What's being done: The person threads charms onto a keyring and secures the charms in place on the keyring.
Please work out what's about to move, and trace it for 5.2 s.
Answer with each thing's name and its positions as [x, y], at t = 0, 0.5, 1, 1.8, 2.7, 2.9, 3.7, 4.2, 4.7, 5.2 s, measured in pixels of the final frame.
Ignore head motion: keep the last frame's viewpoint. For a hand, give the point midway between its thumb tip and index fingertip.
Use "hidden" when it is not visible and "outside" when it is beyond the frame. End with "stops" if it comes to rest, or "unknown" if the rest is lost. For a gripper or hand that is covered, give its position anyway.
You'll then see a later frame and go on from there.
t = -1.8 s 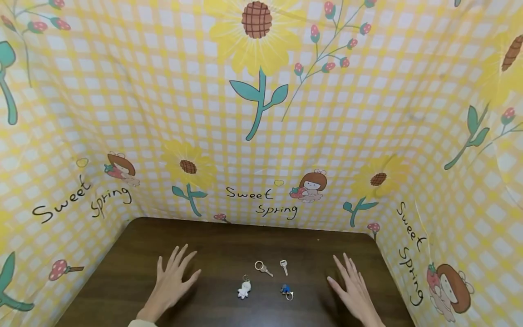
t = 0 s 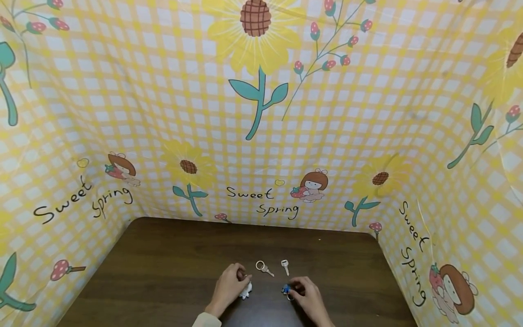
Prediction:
right hand: [280, 284] [280, 292] [281, 295] [282, 294] [282, 285] [282, 288] [284, 286] [276, 274] [254, 264] [250, 265]

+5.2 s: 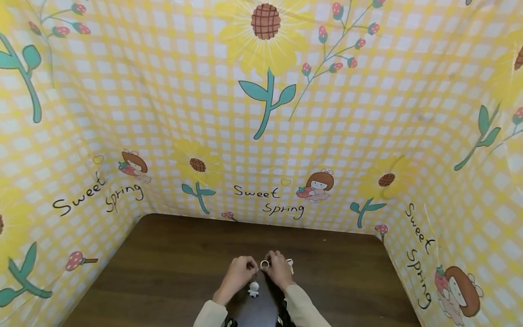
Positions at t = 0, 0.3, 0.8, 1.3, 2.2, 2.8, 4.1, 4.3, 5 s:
white astronaut charm: [254, 289] [256, 273] [259, 265] [258, 255] [272, 247] [267, 244] [267, 249] [264, 243] [270, 247]
keyring with silver key: [265, 265] [265, 267] [271, 262] [282, 240] [289, 231] [287, 231] [279, 229] stops
left hand: [249, 268] [250, 264] [252, 255] [253, 241] [266, 224] stops
right hand: [255, 262] [256, 264] [262, 257] [273, 234] [284, 223] [282, 227] [271, 224] stops

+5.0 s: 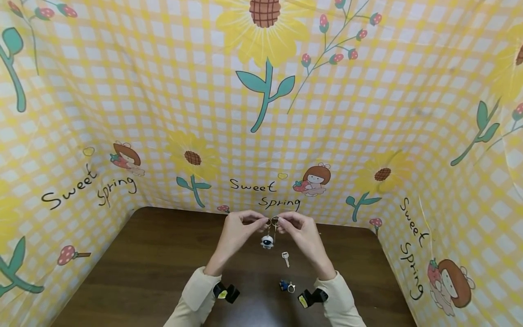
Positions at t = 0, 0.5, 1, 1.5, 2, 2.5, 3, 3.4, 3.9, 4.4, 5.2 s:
right hand: [268, 218] [268, 219] [267, 224] [262, 224] [262, 227] [268, 222] [266, 225] [266, 225] [270, 222] [265, 222] [273, 220]

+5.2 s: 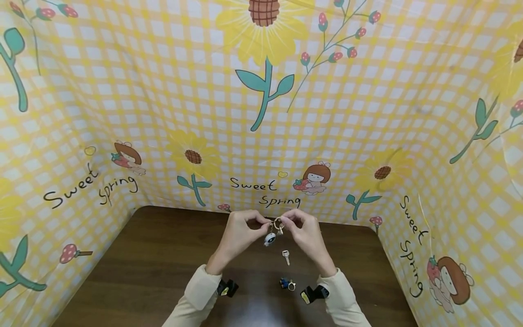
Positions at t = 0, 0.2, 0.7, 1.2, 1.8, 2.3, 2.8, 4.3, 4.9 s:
white astronaut charm: [270, 239] [271, 241] [283, 246] [300, 247] [309, 270] [316, 273] stops
keyring with silver key: [279, 225] [279, 226] [286, 223] [305, 233] [317, 260] [337, 273] [342, 276] stops
left hand: [261, 223] [263, 224] [262, 225] [254, 228] [241, 232] [239, 232] [236, 232] [268, 269] [286, 284]
right hand: [273, 218] [272, 219] [278, 218] [296, 228] [309, 253] [329, 266] [341, 273] [273, 249] [272, 250]

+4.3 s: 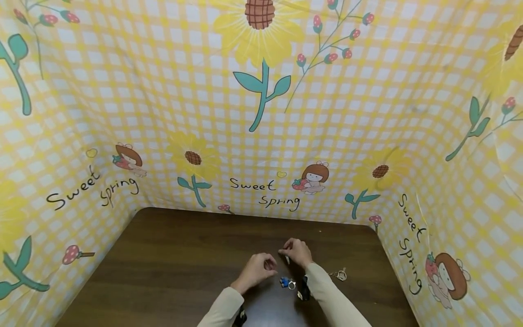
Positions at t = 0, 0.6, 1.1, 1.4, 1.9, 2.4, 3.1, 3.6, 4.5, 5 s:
blue charm with keyring: [286, 282] [287, 282] [288, 281] hidden hidden hidden hidden [266, 261] [273, 233] [270, 231]
single silver key: [287, 257] [286, 255] [286, 256] [286, 256] [286, 257] [285, 253] [288, 257] [291, 251] [288, 224] [287, 220]
left hand: [268, 268] [286, 283] [285, 284] [284, 282] [283, 279] [278, 272] [270, 263] [266, 253] [264, 227] [265, 220]
right hand: [273, 248] [272, 250] [273, 249] [275, 250] [273, 251] [274, 248] [276, 254] [279, 247] [279, 222] [279, 217]

